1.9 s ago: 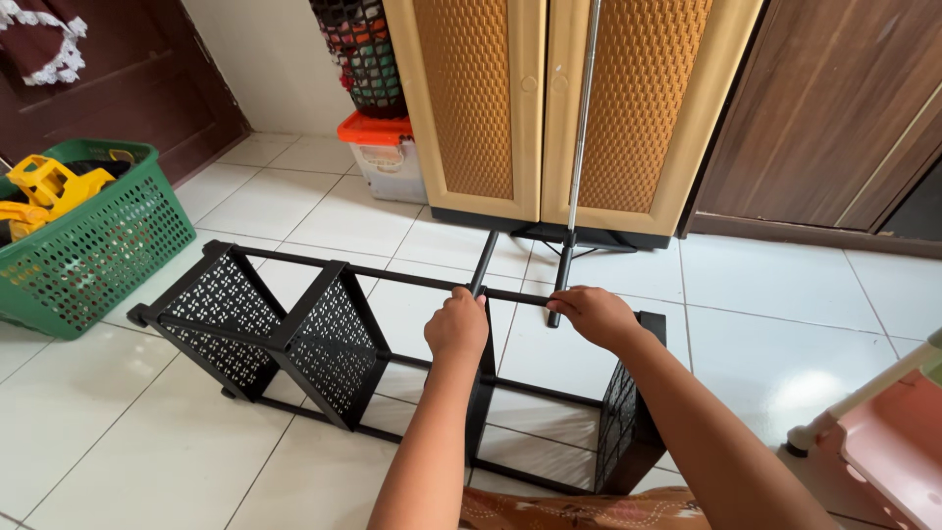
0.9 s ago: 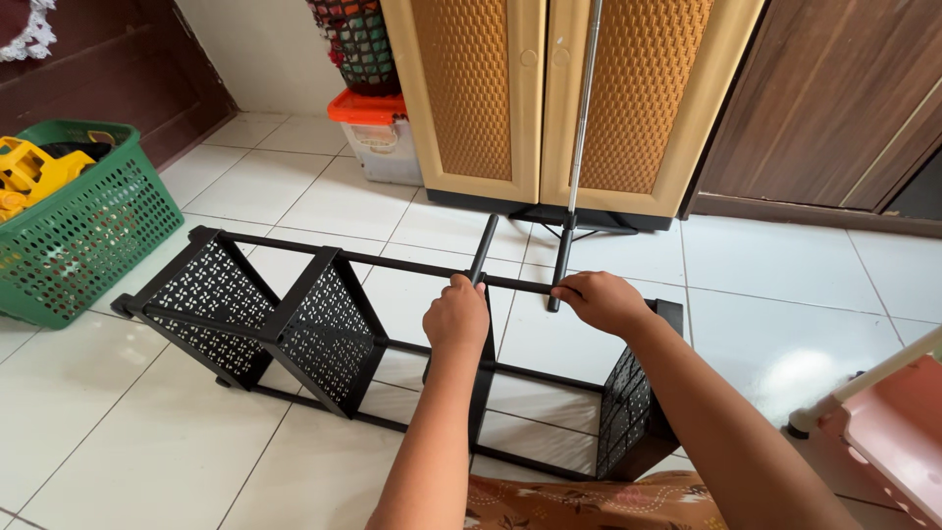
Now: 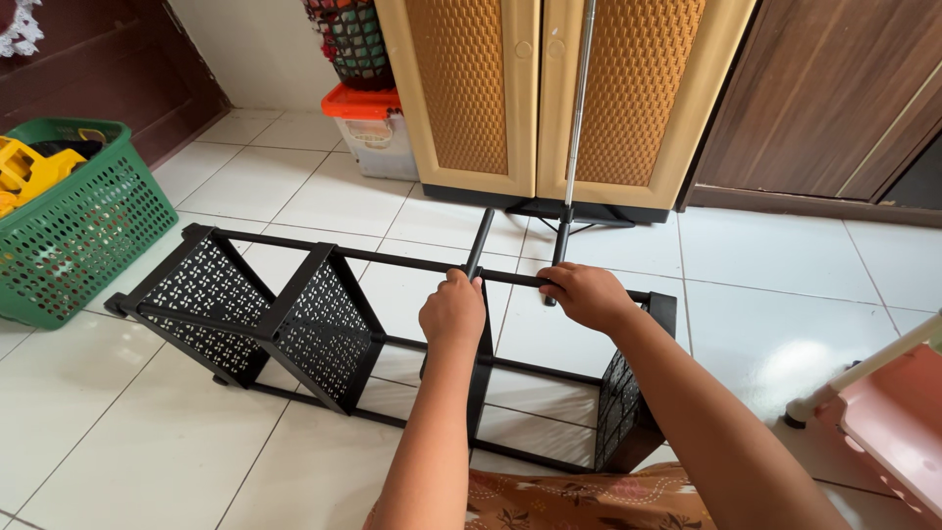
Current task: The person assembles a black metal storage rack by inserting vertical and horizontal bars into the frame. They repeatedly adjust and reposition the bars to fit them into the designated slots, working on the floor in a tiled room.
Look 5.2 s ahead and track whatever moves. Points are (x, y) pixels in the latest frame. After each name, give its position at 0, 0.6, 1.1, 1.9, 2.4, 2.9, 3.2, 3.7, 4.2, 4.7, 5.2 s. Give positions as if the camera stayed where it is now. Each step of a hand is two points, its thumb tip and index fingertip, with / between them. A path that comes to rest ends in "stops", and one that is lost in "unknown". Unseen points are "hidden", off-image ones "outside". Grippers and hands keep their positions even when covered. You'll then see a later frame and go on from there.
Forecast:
short black bar: (464, 287) (465, 287) (463, 284) (465, 281) (464, 280) (463, 281) (462, 283) (531, 264) (813, 328) outside outside
short black bar: (559, 286) (561, 287) (566, 287) (546, 278) (547, 267) (532, 259) (532, 240) (581, 276) (821, 346) outside outside
left hand: (477, 280)/(460, 294) (476, 279)/(459, 292) (476, 278)/(458, 293) (473, 278)/(458, 291) (472, 279)/(455, 291) (469, 278)/(457, 295) (471, 279)/(456, 290) (544, 255)/(532, 271) (763, 303)/(766, 306) (941, 440)/(935, 416) (928, 428)/(930, 416)
right hand: (541, 288)/(541, 276) (550, 294)/(544, 278) (534, 288)/(538, 280) (512, 285)/(523, 273) (523, 276)/(523, 257) (531, 276)/(525, 255) (528, 256)/(525, 226) (574, 281)/(562, 265) (786, 327)/(769, 307) outside outside

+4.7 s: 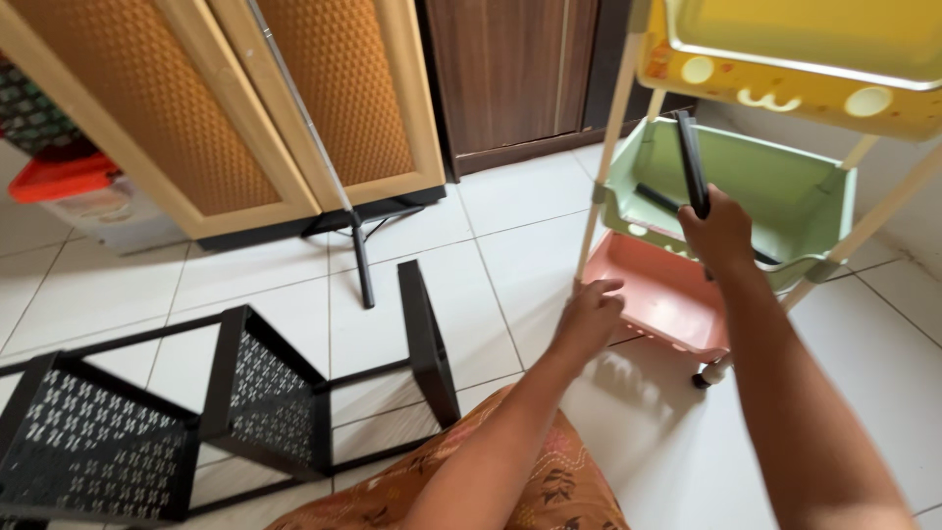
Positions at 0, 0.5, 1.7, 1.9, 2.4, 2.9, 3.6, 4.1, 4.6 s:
black tiered storage rack: (235, 405) (235, 405) (137, 456) (121, 461) (136, 457) (115, 462) (143, 467) (161, 475) (162, 481)
short black bar: (695, 188) (683, 211) (678, 234) (678, 234) hidden hidden hidden hidden hidden
short black bar: (701, 191) (690, 213) (682, 230) (682, 230) hidden hidden hidden hidden hidden
left hand: (622, 298)/(620, 282) (616, 293)/(620, 284) (427, 331)/(414, 310) (414, 329)/(392, 295) (249, 369)/(198, 352) (235, 375)/(186, 378) (280, 405)/(246, 434) (281, 432)/(280, 476) (269, 416)/(227, 411)
right hand: (682, 204)/(697, 207) (676, 229)/(678, 208) (414, 309)/(406, 277) (406, 286)/(404, 278) (380, 313)/(395, 303) (370, 332)/(392, 313) (389, 345)/(415, 339) (405, 364)/(429, 359) (399, 363)/(418, 318)

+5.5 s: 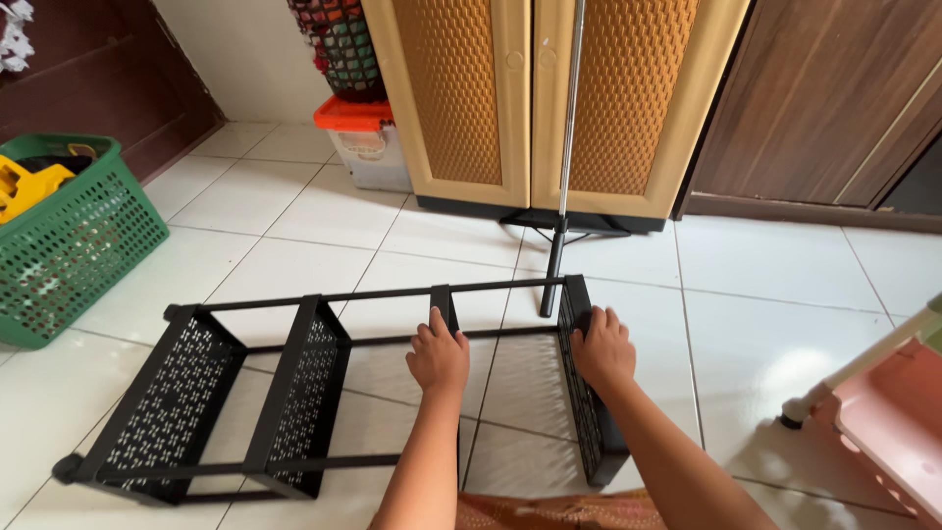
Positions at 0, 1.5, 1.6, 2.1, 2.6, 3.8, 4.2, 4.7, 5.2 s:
black tiered storage rack: (350, 395) (341, 355) (345, 360) (336, 367) stops
short black bar: (505, 284) (505, 284) (505, 284) (505, 284) (532, 358) (529, 365) (530, 366) (529, 366) (521, 366)
left hand: (458, 336)/(432, 313) (456, 386)/(427, 380) (457, 393)/(424, 387) (536, 346)/(530, 335) (616, 357)/(601, 337) (634, 370)/(613, 361) (634, 369)/(612, 371) (635, 375)/(606, 364) (439, 307)/(433, 290)
right hand: (577, 332)/(598, 310) (598, 389)/(609, 370) (598, 391)/(614, 375) (597, 354)/(602, 323) (617, 360)/(615, 332) (614, 372)/(609, 339) (610, 374)/(607, 339) (612, 379)/(606, 339) (581, 379)/(578, 338)

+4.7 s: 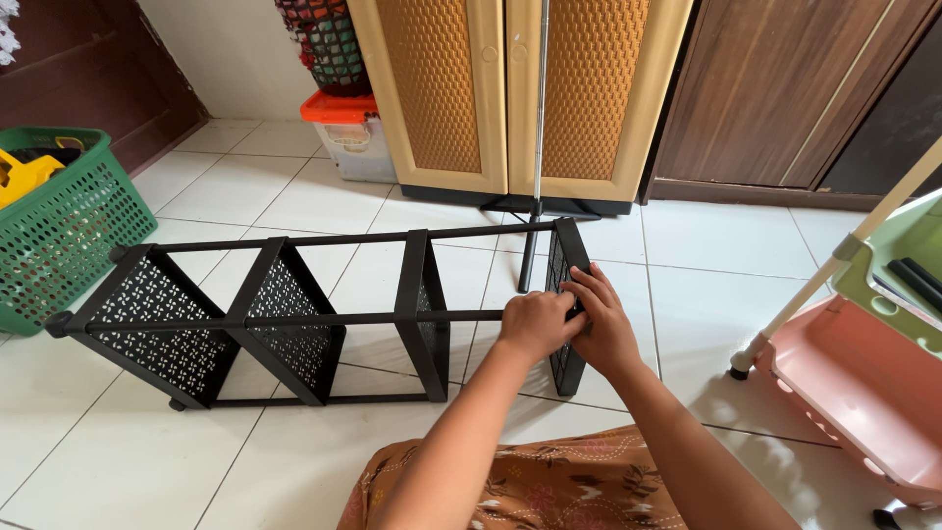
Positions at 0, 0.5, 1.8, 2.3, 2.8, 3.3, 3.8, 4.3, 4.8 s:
left hand: (589, 315)/(566, 310) (422, 265)/(416, 252) (414, 275)/(398, 263) stops
right hand: (571, 322)/(564, 286) (545, 323)/(542, 287) (479, 323)/(491, 309) (478, 319)/(491, 314) (480, 322)/(487, 309) (481, 321)/(485, 312) (478, 314)/(486, 318) (483, 320)/(488, 318) (484, 326)/(482, 307)

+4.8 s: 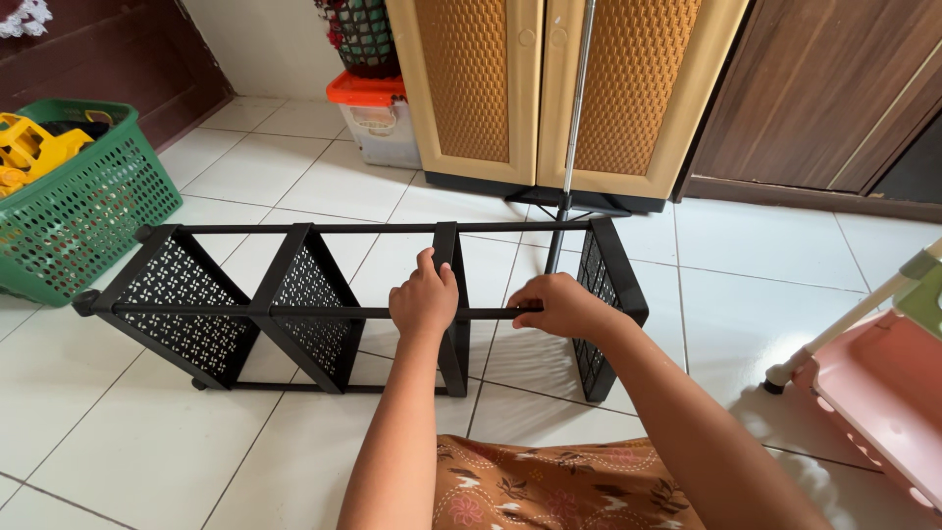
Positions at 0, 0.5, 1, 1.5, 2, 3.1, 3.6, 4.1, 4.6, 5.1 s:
short black bar: (533, 314) (533, 313) (533, 314) (535, 314) (542, 315) (547, 314) (532, 306) (534, 304) (543, 295) (596, 273)
left hand: (443, 267)/(426, 253) (443, 269)/(427, 254) (444, 268)/(428, 255) (444, 268)/(428, 255) (448, 269)/(431, 254) (450, 269)/(435, 252) (444, 253)/(455, 254) (512, 273)/(503, 273) (523, 249)/(519, 248) (547, 267)/(542, 254)
right hand: (512, 326)/(510, 305) (517, 325)/(509, 308) (517, 324)/(514, 313) (519, 319)/(520, 317) (513, 325)/(521, 314) (475, 323)/(459, 312) (482, 312)/(472, 295) (534, 328)/(556, 257) (541, 333)/(554, 280) (593, 280)/(578, 263)

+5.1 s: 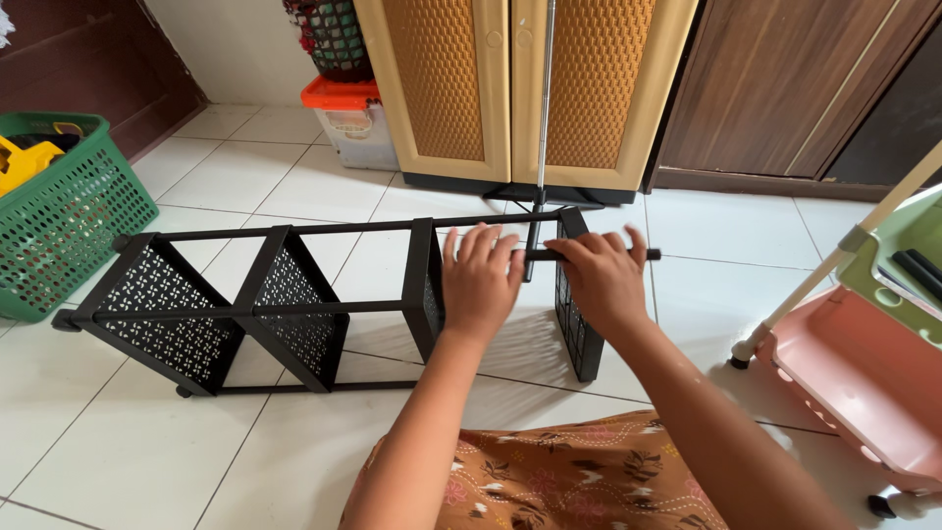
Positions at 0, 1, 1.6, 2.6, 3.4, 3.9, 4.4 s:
short black bar: (567, 255) (821, 279) outside (854, 296) (788, 270) stops
yellow, green and pink trolley: (876, 302) (876, 302) outside (913, 242) (812, 239) stops
left hand: (520, 250)/(514, 238) (761, 273)/(773, 254) (902, 282)/(930, 282) (808, 276)/(821, 273) (662, 246)/(671, 229) (483, 240)/(481, 206) (443, 267)/(452, 220)
right hand: (563, 260)/(548, 245) (819, 283)/(811, 265) outside (877, 302)/(855, 296) (673, 250)/(684, 208) (537, 245)/(540, 192) (574, 269)/(561, 219)

